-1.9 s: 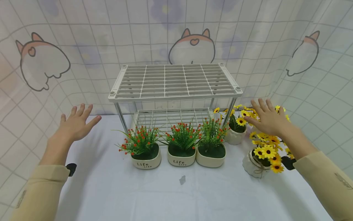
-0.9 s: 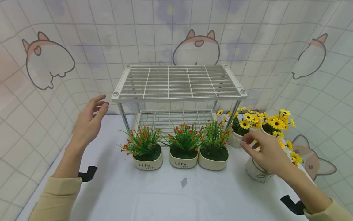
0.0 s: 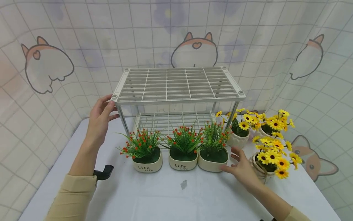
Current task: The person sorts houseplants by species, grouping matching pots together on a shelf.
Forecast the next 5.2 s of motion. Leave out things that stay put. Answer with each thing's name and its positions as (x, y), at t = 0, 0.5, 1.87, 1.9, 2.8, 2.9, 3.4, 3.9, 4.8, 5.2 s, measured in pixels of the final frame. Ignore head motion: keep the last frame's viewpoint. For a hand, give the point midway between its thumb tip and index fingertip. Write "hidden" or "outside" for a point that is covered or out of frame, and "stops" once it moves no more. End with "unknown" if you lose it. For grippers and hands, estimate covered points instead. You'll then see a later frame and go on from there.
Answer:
plain cream oval pot with orange flowers: (213, 155) (213, 155) (223, 154) (223, 154) (218, 137) (217, 134) (211, 116) (200, 90) (169, 74) (155, 72)
right hand: (223, 153) (218, 151) (226, 152) (226, 152) (222, 135) (221, 133) (217, 117) (207, 92) (177, 77) (164, 75)

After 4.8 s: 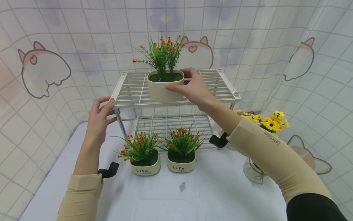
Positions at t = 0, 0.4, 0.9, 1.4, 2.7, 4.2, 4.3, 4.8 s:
plain cream oval pot with orange flowers: (165, 77) (152, 75) (142, 73) (138, 73) stops
right hand: (174, 79) (161, 77) (151, 75) (149, 76) (199, 118) (188, 155) stops

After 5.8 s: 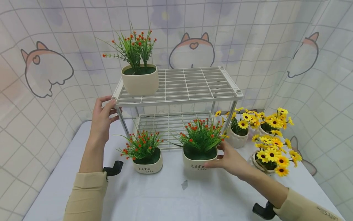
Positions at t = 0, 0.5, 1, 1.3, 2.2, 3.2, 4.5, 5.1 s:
cream oval 'Life' pot with orange flowers: (200, 151) (208, 141) (210, 121) (211, 107) (202, 71) (181, 69) (178, 68) (178, 68)
right hand: (205, 149) (212, 138) (214, 121) (215, 108) (208, 74) (190, 72) (194, 87) (188, 123)

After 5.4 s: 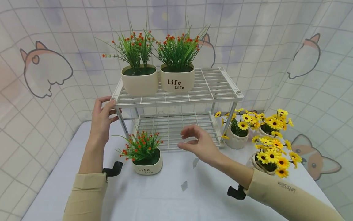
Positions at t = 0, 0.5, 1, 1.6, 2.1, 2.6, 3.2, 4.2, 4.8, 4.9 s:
cream oval 'Life' pot with orange flowers: (147, 157) (147, 157) (147, 157) (146, 157) (154, 160) (169, 158) (193, 152) (221, 122) (236, 84) (236, 79)
right hand: (180, 138) (167, 152) (156, 157) (153, 156) (161, 159) (176, 156) (203, 146) (227, 122) (241, 89) (240, 85)

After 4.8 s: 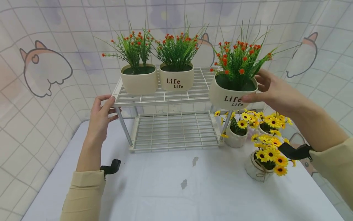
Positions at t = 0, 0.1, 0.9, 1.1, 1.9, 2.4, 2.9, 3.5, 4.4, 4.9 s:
cream oval 'Life' pot with orange flowers: (234, 83) (234, 78) (220, 67) (217, 66) (214, 65) stops
right hand: (239, 87) (238, 84) (226, 70) (225, 69) (238, 82) (236, 127) (231, 157) (244, 172) (268, 162) (258, 156)

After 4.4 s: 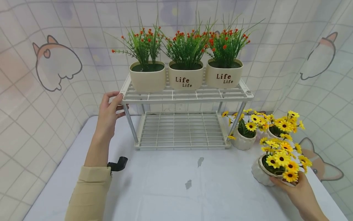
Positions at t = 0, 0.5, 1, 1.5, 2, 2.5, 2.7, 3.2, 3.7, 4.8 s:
white twine-tied pot with yellow flowers: (271, 165) (271, 165) (263, 161) (260, 160) (241, 152) (217, 143) (209, 139) (197, 133) (186, 133) (155, 130)
right hand: (277, 166) (267, 161) (258, 159) (255, 157) (236, 149) (213, 141) (207, 138) (198, 133) (189, 134) (162, 131)

